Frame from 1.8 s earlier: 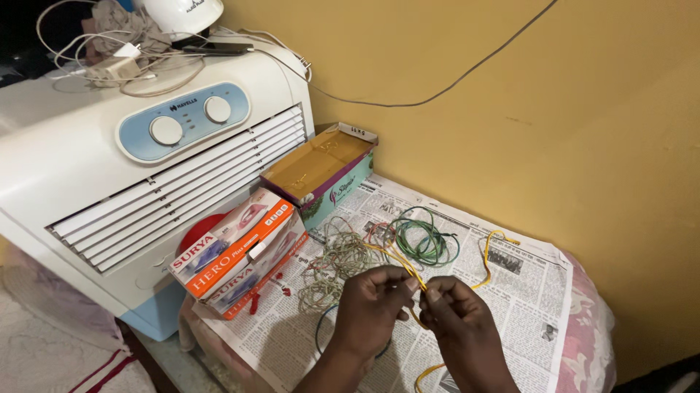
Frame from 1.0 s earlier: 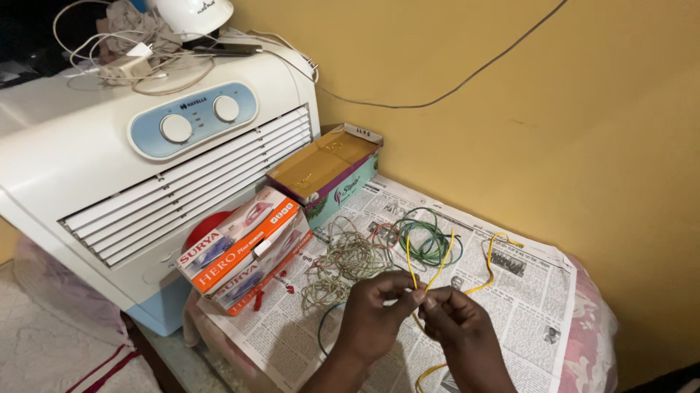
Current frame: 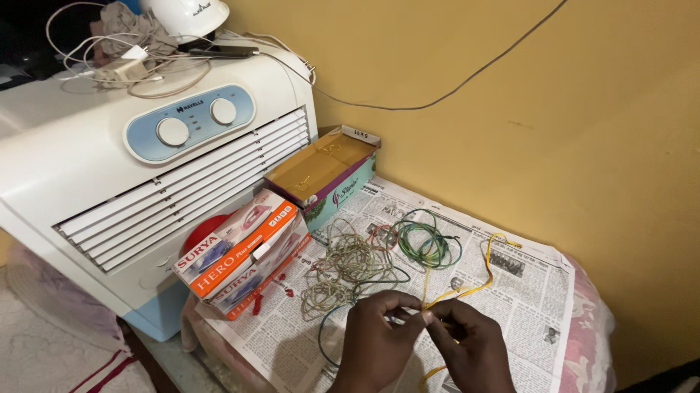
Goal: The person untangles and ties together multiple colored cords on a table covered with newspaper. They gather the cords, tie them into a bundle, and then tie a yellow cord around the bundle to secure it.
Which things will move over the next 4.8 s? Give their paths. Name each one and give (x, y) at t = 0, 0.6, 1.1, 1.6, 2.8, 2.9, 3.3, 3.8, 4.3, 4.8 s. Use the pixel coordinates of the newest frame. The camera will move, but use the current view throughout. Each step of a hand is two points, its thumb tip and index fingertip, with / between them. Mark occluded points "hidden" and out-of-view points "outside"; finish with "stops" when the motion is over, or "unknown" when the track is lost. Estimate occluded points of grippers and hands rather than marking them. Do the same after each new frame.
yellow cord: (425, 308) (427, 307) (437, 313) (437, 317) (432, 309) (431, 312) (433, 314) (433, 312) (432, 326) (434, 335)
left hand: (424, 317)/(420, 311) (426, 309)/(426, 312) (431, 321)/(431, 325) (430, 318)/(430, 316) (426, 310)/(426, 314) (425, 309)/(426, 315) (424, 309)/(427, 318) (427, 307)/(426, 308) (430, 321)/(432, 326) (428, 341)/(429, 339)
right hand: (429, 321)/(429, 321) (437, 318)/(430, 311) (443, 330)/(443, 319) (443, 330)/(441, 323) (439, 327)/(437, 316) (436, 329)/(436, 314) (440, 324)/(436, 313) (439, 326)/(437, 317) (437, 334)/(433, 329) (442, 351)/(434, 350)

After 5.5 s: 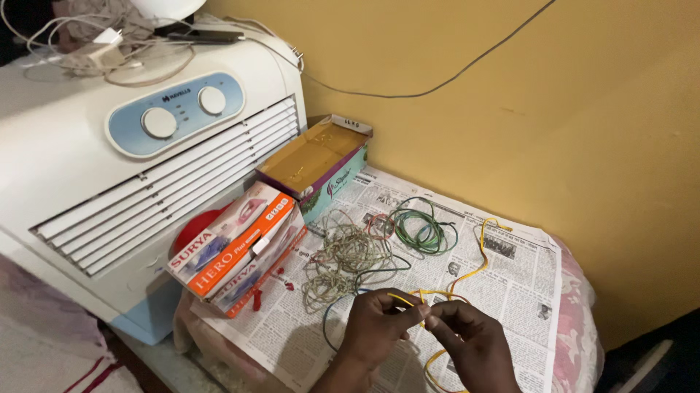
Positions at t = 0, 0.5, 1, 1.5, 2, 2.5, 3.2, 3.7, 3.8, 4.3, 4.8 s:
yellow cord: (423, 306) (420, 323) (410, 303) (408, 304) (397, 306) (393, 298) (398, 282) (396, 284) (394, 283) (386, 283) (389, 296)
left hand: (423, 308)/(420, 308) (412, 330)/(415, 324) (405, 295)/(406, 292) (399, 305)/(397, 298) (389, 299)/(388, 291) (387, 290)/(388, 285) (391, 275)/(396, 272) (393, 277)/(391, 273) (390, 278)/(389, 276) (384, 275)/(387, 283) (380, 297)/(384, 292)
right hand: (429, 319)/(427, 315) (427, 330)/(423, 342) (417, 304)/(417, 305) (414, 316)/(415, 310) (412, 297)/(401, 296) (400, 304)/(400, 302) (410, 282)/(406, 282) (404, 280)/(403, 284) (400, 282)/(404, 284) (389, 286)/(397, 284) (401, 288)/(395, 308)

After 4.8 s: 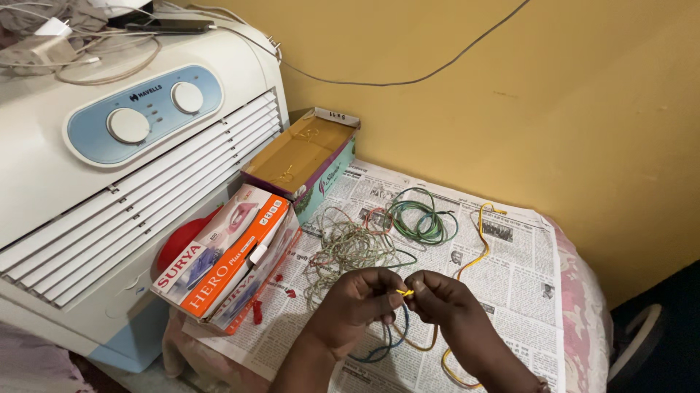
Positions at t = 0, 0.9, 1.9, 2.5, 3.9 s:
yellow cord: (406, 294) (399, 290) (431, 282) (453, 265) (415, 279)
left hand: (398, 295)/(400, 290) (383, 288)/(390, 279) (411, 328)/(400, 293) (414, 266)/(416, 278) (396, 263)/(384, 282)
right hand: (416, 284)/(412, 305) (402, 292)/(403, 289) (433, 272)/(428, 294) (499, 232)/(494, 263) (420, 268)/(410, 271)

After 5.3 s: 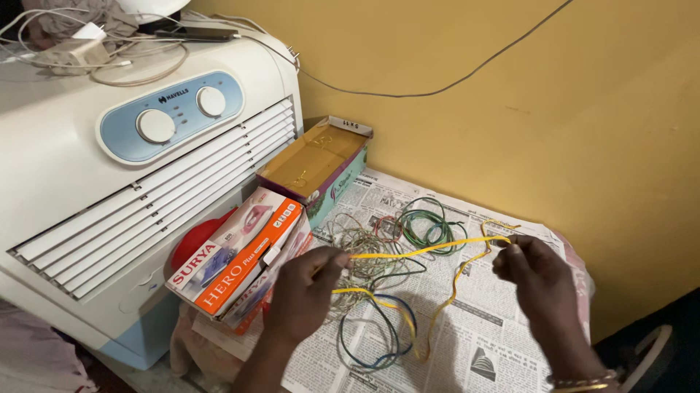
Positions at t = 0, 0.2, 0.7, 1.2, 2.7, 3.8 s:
yellow cord: (421, 253) (414, 260) (390, 264) (395, 255) (431, 254) (438, 264)
left hand: (343, 259)/(348, 263) (339, 276)/(340, 269) (365, 280)/(364, 276) (359, 255)/(361, 249) (422, 255)/(413, 264) (408, 268)/(395, 279)
right hand: (511, 246)/(501, 245) (513, 238)/(509, 235) (469, 246)/(467, 215) (431, 255)/(428, 269) (437, 255)/(438, 250) (471, 261)/(469, 267)

